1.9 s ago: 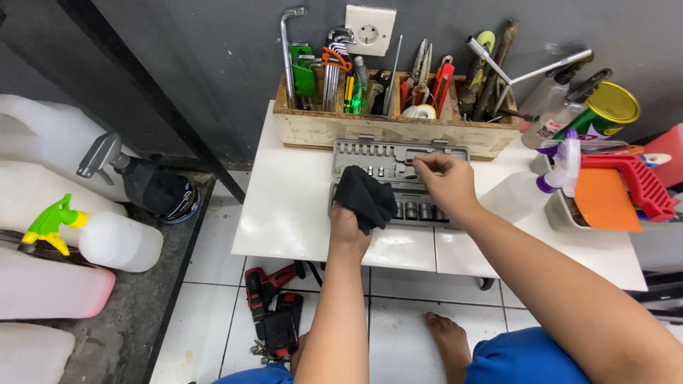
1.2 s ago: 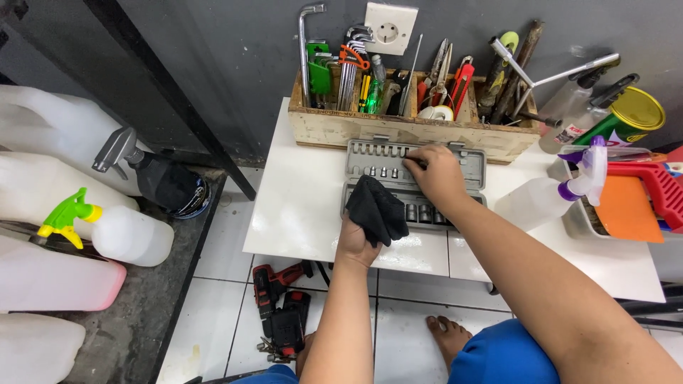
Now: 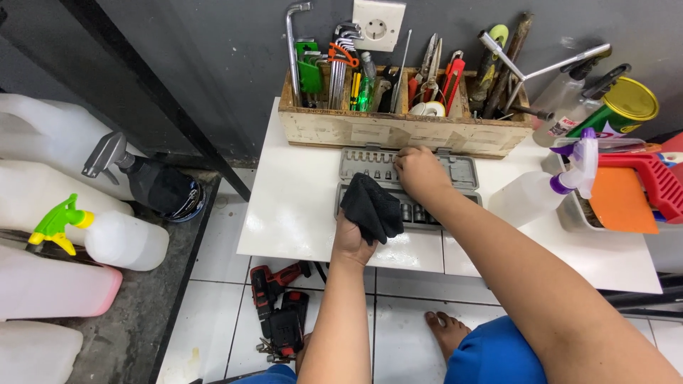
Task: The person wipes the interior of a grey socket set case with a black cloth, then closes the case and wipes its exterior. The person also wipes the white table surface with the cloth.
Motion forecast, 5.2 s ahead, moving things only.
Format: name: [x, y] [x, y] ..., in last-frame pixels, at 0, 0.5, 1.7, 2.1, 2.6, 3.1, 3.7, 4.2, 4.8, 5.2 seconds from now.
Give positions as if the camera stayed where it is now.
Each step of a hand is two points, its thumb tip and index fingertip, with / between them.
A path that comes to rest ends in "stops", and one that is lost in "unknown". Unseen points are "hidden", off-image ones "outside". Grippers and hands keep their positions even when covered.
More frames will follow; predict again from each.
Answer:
black cloth: [371, 208] [364, 201] [380, 180] [383, 185] [374, 186] [351, 195] [352, 206] [354, 207] [352, 205] [348, 178]
small metal bit: [395, 159] [420, 171] [402, 166] [407, 174] [391, 167] [397, 152] [386, 154] stops
small metal bit: [385, 157] [385, 157] [385, 157] [385, 157] [385, 157] [385, 157] [385, 157] [385, 157] [388, 154] [427, 159]
left hand: [363, 200]/[365, 191] [375, 196]/[379, 188] [393, 171]/[394, 166] [384, 178]/[386, 173] [381, 175]/[378, 173] [363, 181]/[354, 181] [355, 202]/[360, 193] [357, 201]/[359, 195] [359, 195]/[358, 192] [369, 182]/[370, 181]
right hand: [395, 165]/[396, 165] [426, 170]/[421, 162] [398, 166]/[392, 156] [399, 177]/[397, 170] [394, 164]/[389, 162] [405, 149]/[403, 149] [387, 161]/[389, 159] [389, 160]/[389, 157] [390, 161]/[389, 157] [431, 166]/[427, 159]

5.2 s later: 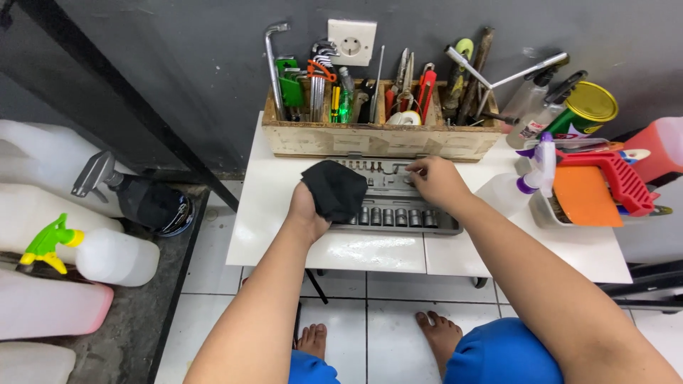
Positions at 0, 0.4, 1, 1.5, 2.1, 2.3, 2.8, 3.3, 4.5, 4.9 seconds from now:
black cloth: [335, 190] [338, 186] [343, 185] [353, 190] [347, 192] [347, 193] [347, 205] [337, 214] [337, 213] [346, 202]
small metal bit: [408, 171] [393, 170] [370, 164] [361, 174] [354, 177] [353, 172] [358, 164] [366, 163] stops
small metal bit: [357, 164] [357, 164] [357, 164] [357, 164] [357, 164] [357, 164] [357, 164] [357, 164] [357, 164] [417, 170]
left hand: [355, 194]/[357, 192] [361, 183]/[365, 183] [352, 171]/[360, 169] [358, 178]/[355, 178] [354, 183]/[351, 175] [353, 182]/[349, 178] [346, 186]/[340, 188] [342, 192]/[336, 195] [337, 194]/[341, 193] [356, 188]/[363, 187]
right hand: [414, 175]/[410, 169] [400, 173]/[392, 168] [374, 164]/[373, 161] [365, 177]/[361, 155] [361, 181]/[354, 166] [362, 172]/[353, 166] [367, 163]/[361, 162] [372, 161]/[369, 157] [378, 168]/[372, 161] [424, 178]/[420, 167]

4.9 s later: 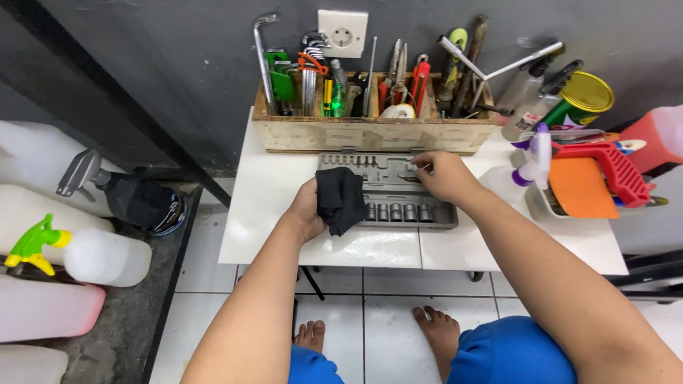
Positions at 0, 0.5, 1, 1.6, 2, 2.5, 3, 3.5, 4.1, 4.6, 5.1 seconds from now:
black cloth: [340, 198] [345, 200] [349, 198] [351, 191] [353, 192] [346, 189] [314, 190] [320, 193] [319, 191] [320, 191] [357, 189]
small metal bit: [412, 164] [405, 179] [396, 168] [362, 177] [367, 178] [359, 170] [356, 161] [351, 162] hidden hidden hidden
small metal bit: [345, 160] [345, 160] [345, 160] [345, 160] [345, 160] [345, 160] [345, 160] [345, 160] [350, 160] [351, 161] [410, 168]
left hand: [351, 184]/[358, 183] [358, 185]/[366, 181] [358, 182]/[365, 176] [362, 179]/[355, 172] [365, 184]/[357, 174] [352, 176]/[346, 172] [314, 172]/[310, 176] [320, 177]/[317, 180] [316, 173]/[315, 176] [313, 173]/[317, 172] [343, 170]/[350, 169]
right hand: [419, 172]/[415, 162] [409, 180]/[407, 176] [399, 169]/[398, 165] [369, 184]/[361, 171] [370, 180]/[367, 177] [365, 170]/[360, 172] [361, 160]/[362, 157] [353, 164]/[354, 156] [358, 169]/[357, 166] [359, 168]/[354, 163] [416, 170]/[411, 164]

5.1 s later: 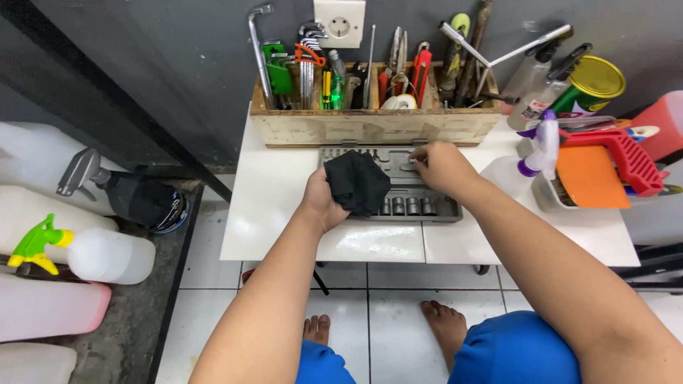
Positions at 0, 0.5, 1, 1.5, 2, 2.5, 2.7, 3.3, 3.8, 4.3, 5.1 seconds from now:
black cloth: [357, 182] [352, 182] [370, 182] [354, 175] [348, 173] [335, 178] [318, 186] [325, 200] [325, 201] [324, 200] [338, 176]
small metal bit: [412, 160] [421, 171] [380, 164] [369, 168] [366, 166] [363, 162] [361, 157] [344, 153] [343, 153] hidden hidden
small metal bit: [339, 153] [339, 153] [339, 153] [339, 153] [339, 153] [339, 153] [339, 153] [339, 153] [339, 153] [343, 155] [404, 139]
left hand: [343, 164]/[350, 162] [349, 163]/[359, 160] [368, 167]/[370, 160] [364, 174]/[357, 160] [359, 172]/[350, 157] [344, 168]/[332, 158] [325, 174]/[315, 166] [333, 192]/[325, 179] [334, 194]/[326, 180] [337, 190]/[326, 178] [338, 158]/[346, 164]
right hand: [418, 163]/[413, 156] [426, 176]/[424, 173] [385, 166]/[381, 159] [375, 173]/[371, 161] [373, 168]/[368, 162] [368, 159]/[364, 156] [364, 156]/[363, 156] [346, 158]/[350, 155] [346, 156]/[345, 150] [348, 158]/[348, 155] [407, 143]/[405, 137]

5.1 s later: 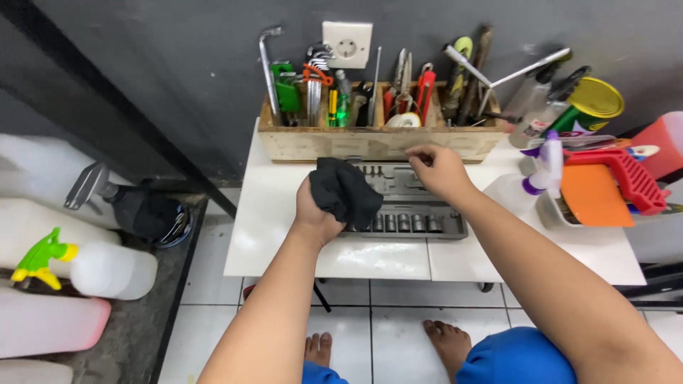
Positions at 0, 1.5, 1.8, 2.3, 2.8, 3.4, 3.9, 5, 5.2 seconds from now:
black cloth: [345, 192] [381, 196] [379, 192] [366, 189] [356, 193] [336, 220] stops
small metal bit: [409, 156] [400, 183] [400, 181] [387, 186] [375, 185] [344, 170] [338, 170] [341, 173] [343, 173]
left hand: [345, 175]/[352, 181] [386, 195]/[384, 180] [389, 191]/[381, 175] [384, 188]/[370, 170] [370, 191]/[357, 172] [346, 220]/[337, 197] [344, 219]/[335, 198] [344, 217]/[335, 196] [336, 211]/[331, 195]
right hand: [412, 160]/[409, 154] [403, 182]/[402, 176] [400, 178]/[403, 178] [393, 188]/[388, 178] [378, 184]/[374, 180] [347, 170]/[351, 164] [342, 169]/[342, 165] [342, 172]/[343, 170] [343, 172]/[346, 174]

